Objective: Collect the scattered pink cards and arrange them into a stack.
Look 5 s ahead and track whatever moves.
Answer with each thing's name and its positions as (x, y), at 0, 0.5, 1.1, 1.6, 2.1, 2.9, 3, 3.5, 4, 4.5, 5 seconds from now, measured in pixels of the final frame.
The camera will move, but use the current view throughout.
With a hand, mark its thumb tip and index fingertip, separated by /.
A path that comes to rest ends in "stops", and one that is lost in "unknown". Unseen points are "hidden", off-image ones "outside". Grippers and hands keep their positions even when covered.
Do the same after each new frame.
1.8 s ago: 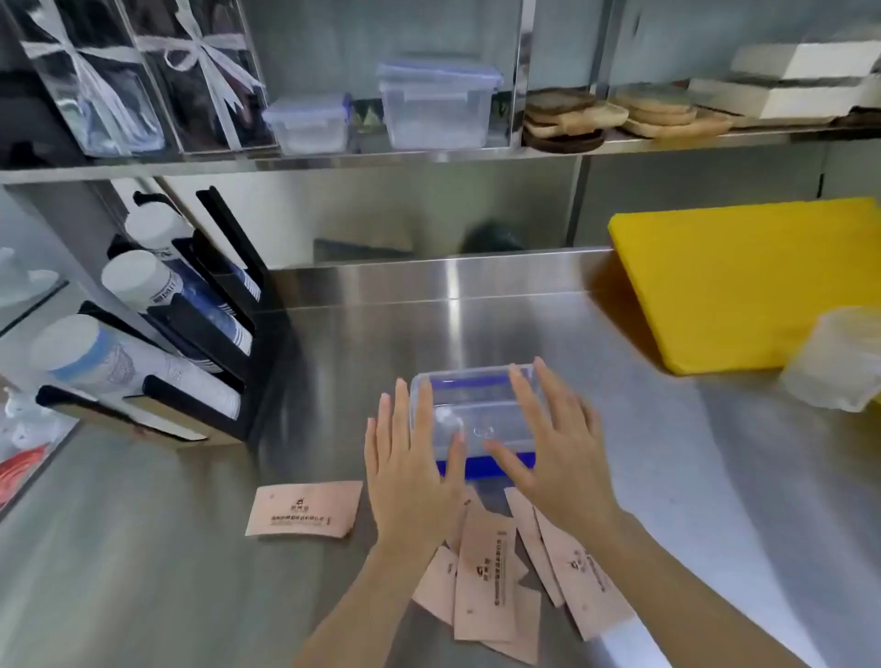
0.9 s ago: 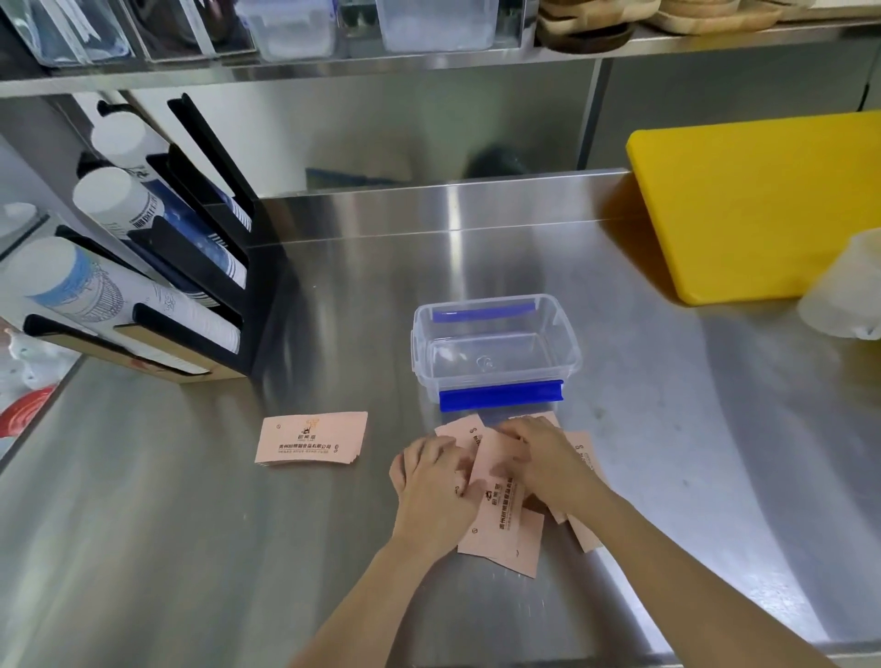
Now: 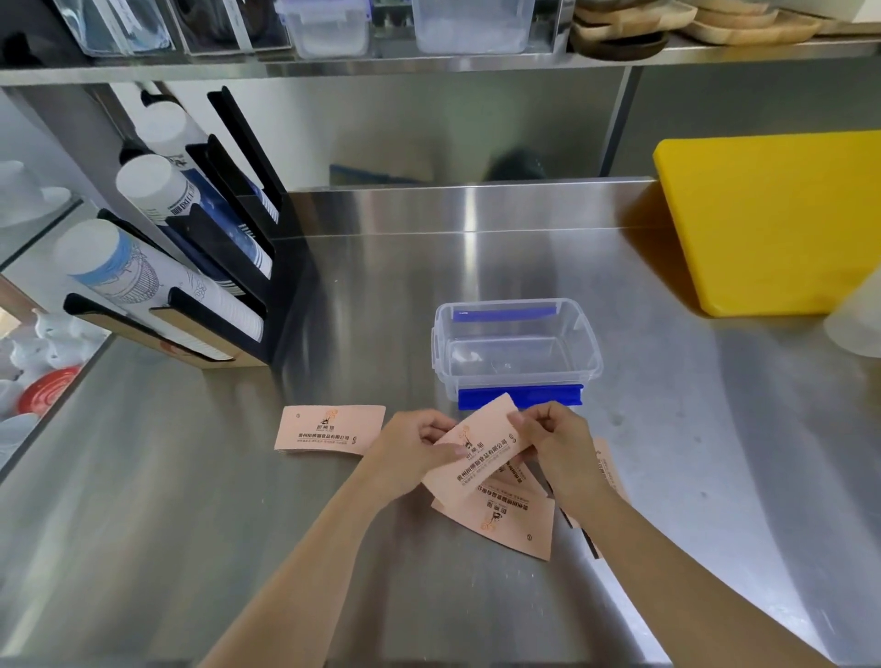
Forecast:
pink printed card: (476, 450) (435, 411) (444, 405) hidden hidden hidden hidden hidden hidden hidden hidden
pink printed card: (497, 515) (484, 505) (463, 434) (437, 453) (414, 436) (414, 419) hidden hidden hidden hidden hidden
pink printed card: (519, 475) (519, 475) (519, 475) (519, 475) (489, 484) (431, 452) (419, 436) (439, 448) (470, 441) (471, 442) (468, 428)
pink printed card: (606, 475) (606, 475) (606, 475) (606, 475) (606, 475) (606, 475) (606, 475) (606, 475) (610, 493) (598, 501) (484, 455)
left hand: (469, 447)/(467, 430) (414, 407)/(423, 402) (420, 417)/(433, 419) (418, 445)/(427, 437) (380, 439)/(389, 424) (365, 447)/(385, 420) (372, 446)/(395, 422) (417, 447)/(428, 440) (431, 437)/(447, 425) (436, 436)/(450, 424) (450, 442)/(456, 432)
right hand: (513, 412)/(515, 426) (479, 527)/(482, 460) (461, 457)/(457, 428) (469, 441)/(456, 417) (498, 463)/(496, 434) (458, 452)/(442, 433) (463, 442)/(441, 413) (448, 439)/(463, 411) (580, 483)/(562, 428) (566, 458)/(573, 450) (505, 445)/(526, 448)

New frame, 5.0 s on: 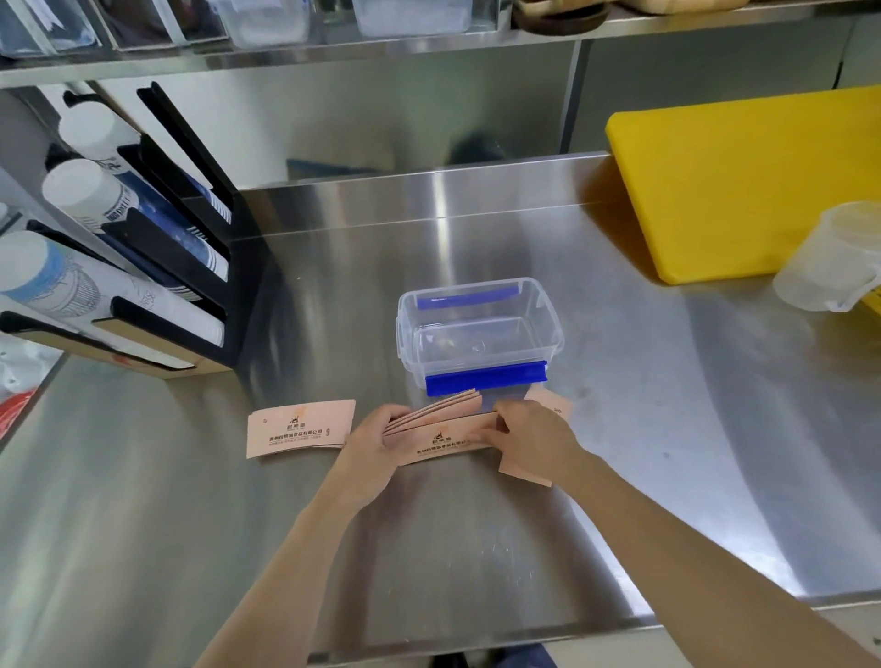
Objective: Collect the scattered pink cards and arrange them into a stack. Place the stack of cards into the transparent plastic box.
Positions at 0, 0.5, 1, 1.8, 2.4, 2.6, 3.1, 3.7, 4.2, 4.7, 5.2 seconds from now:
pink printed card: (537, 438) (537, 447) (527, 445) (432, 434) (412, 428) (407, 431) (324, 402) (234, 416) (240, 419) (237, 433) (227, 443)
small stack of pink cards: (300, 427) (300, 427) (300, 427) (300, 427) (300, 427) (300, 427) (300, 427) (300, 427) (301, 444) (296, 407) (297, 407)
left hand: (418, 430)/(424, 419) (393, 449)/(418, 424) (390, 440)/(415, 415) (397, 450)/(407, 411) (393, 451)/(390, 447) (388, 452)/(387, 449) (306, 421)/(306, 401) (244, 428)/(230, 429) (268, 418)/(248, 444) (287, 460)/(284, 437) (292, 460)/(273, 430)
right hand: (474, 427)/(495, 428) (538, 428)/(493, 412) (540, 436)/(520, 423) (456, 426)/(466, 398) (467, 431)/(465, 415) (469, 431)/(460, 413) (413, 402)/(410, 405) (335, 412)/(354, 410) (324, 413)/(362, 410) (326, 433)/(349, 418) (339, 449)/(351, 408)

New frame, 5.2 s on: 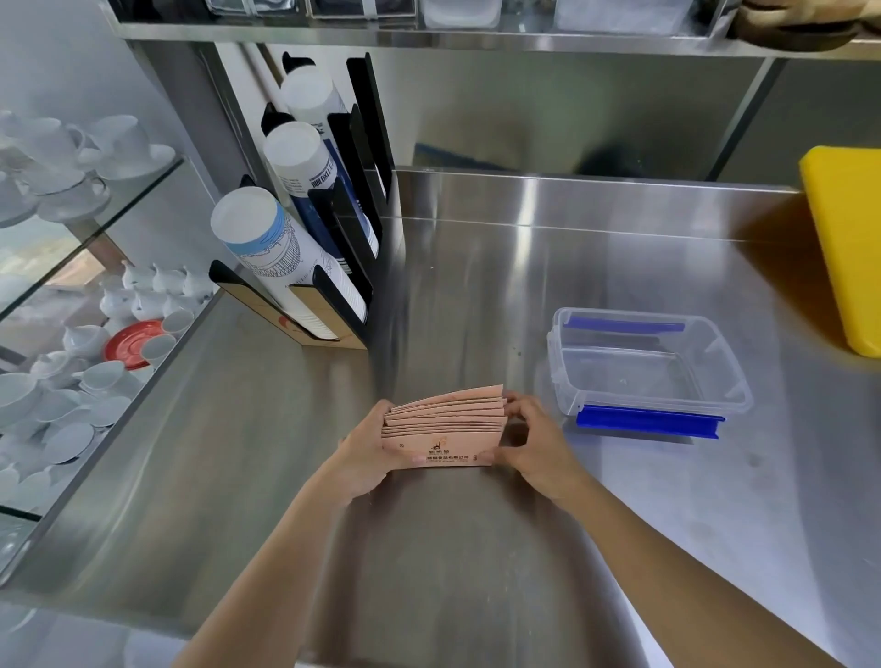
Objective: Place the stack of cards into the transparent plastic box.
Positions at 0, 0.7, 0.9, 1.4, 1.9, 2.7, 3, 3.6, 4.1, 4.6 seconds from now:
pink printed card: (442, 449) (445, 446) (447, 440) (445, 444) (447, 441) (488, 375) (591, 330) (650, 342) (632, 354) (630, 359)
small stack of pink cards: (443, 406) (445, 415) (446, 410) (438, 415) (446, 413) (491, 340) hidden hidden hidden hidden
left hand: (435, 461)/(412, 422) (414, 400)/(418, 394) (405, 398)/(420, 403) (420, 453)/(403, 417) (420, 450)/(404, 412) (436, 389)/(434, 355) (536, 336)/(513, 337) (594, 344)/(600, 347) (588, 352)/(588, 349) (597, 359)/(590, 348)
right hand: (478, 459)/(493, 419) (476, 398)/(470, 404) (489, 389)/(476, 410) (487, 390)/(473, 407) (485, 441)/(483, 404) (531, 377)/(545, 346) (638, 338)/(662, 319) (693, 356)/(705, 355) (676, 361)/(676, 356) (671, 363)/(668, 358)

